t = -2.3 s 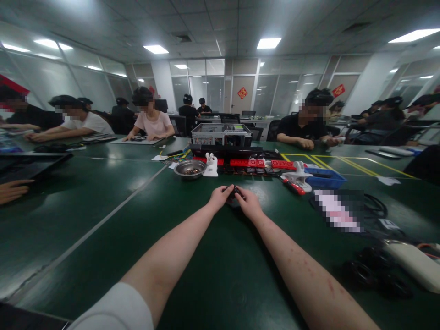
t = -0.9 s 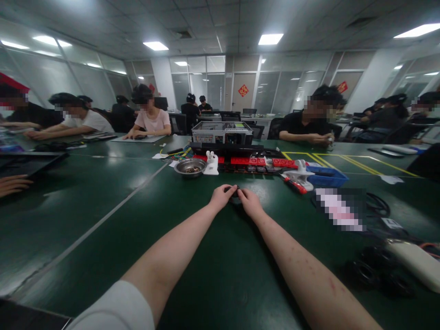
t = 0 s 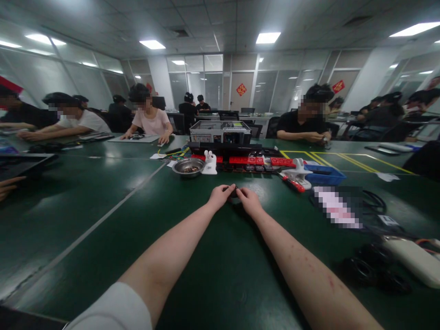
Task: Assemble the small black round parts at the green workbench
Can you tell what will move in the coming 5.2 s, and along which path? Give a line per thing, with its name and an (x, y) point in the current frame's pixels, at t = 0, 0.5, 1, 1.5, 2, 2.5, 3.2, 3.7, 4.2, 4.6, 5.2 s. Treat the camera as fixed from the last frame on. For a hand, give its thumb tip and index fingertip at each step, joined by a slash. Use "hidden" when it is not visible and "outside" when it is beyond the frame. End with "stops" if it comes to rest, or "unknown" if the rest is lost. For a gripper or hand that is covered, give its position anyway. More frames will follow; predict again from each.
left hand: (234, 185)/(234, 190) (237, 188)/(235, 190) (235, 186)/(234, 190) (241, 193)/(239, 189) (239, 191)/(237, 190) (230, 182)/(232, 187) (240, 190)/(237, 187) (236, 187)/(235, 188) (233, 184)/(234, 188) (239, 190)/(236, 189) (236, 187)/(235, 188)
right hand: (237, 190)/(236, 194) (239, 188)/(237, 198) (236, 192)/(234, 189) (243, 187)/(240, 185) (242, 186)/(239, 189) (235, 193)/(236, 184) (240, 188)/(239, 194) (240, 187)/(238, 189) (235, 192)/(236, 186) (240, 187)/(237, 195) (241, 187)/(240, 184)

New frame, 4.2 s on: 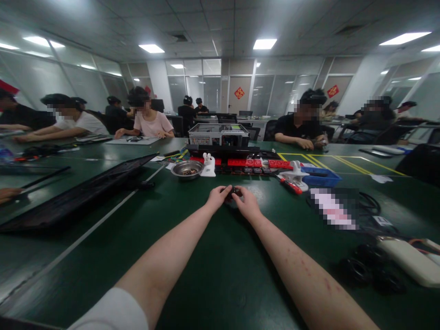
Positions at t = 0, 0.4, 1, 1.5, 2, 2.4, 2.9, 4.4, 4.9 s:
left hand: (231, 186)/(232, 190) (237, 192)/(234, 192) (235, 189)/(234, 190) (234, 188)/(234, 190) (238, 194)/(235, 191) (233, 188)/(232, 189) stops
right hand: (234, 195)/(234, 188) (238, 190)/(236, 197) (239, 190)/(238, 186) (237, 191)/(236, 188) (240, 189)/(238, 199) (236, 193)/(235, 184) (236, 192)/(236, 195) (237, 190)/(235, 197) (238, 190)/(235, 193)

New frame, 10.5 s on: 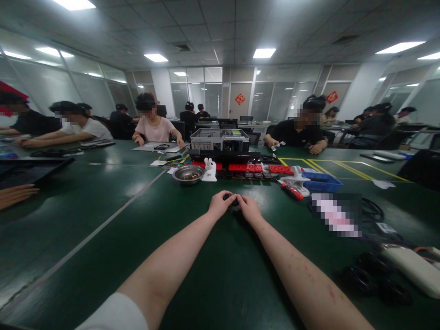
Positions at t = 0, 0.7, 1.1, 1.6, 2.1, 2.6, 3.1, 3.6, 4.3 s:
right hand: (238, 195)/(238, 205) (240, 194)/(238, 202) (236, 198)/(234, 195) (238, 194)/(237, 203) (237, 195)/(235, 192) (234, 199)/(234, 191) (238, 194)/(236, 203) (235, 197)/(232, 196) (234, 199)/(235, 191)

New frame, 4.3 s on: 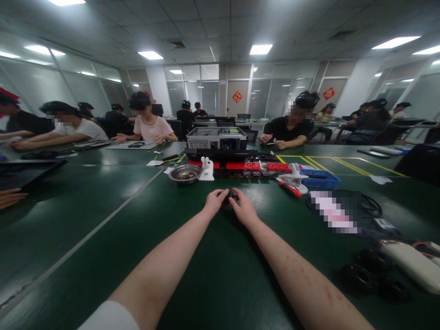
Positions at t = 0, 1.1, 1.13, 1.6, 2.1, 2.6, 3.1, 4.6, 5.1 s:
right hand: (231, 198)/(232, 190) (232, 197)/(231, 201) (232, 198)/(230, 199) (236, 194)/(234, 202) (232, 199)/(232, 193) (232, 199)/(231, 197) (235, 194)/(234, 203) (234, 197)/(233, 187) (232, 198)/(233, 183)

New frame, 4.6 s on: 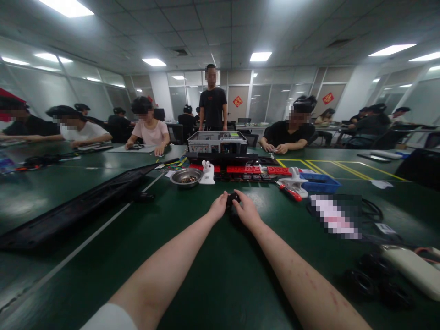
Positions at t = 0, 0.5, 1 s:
left hand: (226, 191)/(232, 196) (227, 191)/(233, 197) (233, 197)/(238, 198)

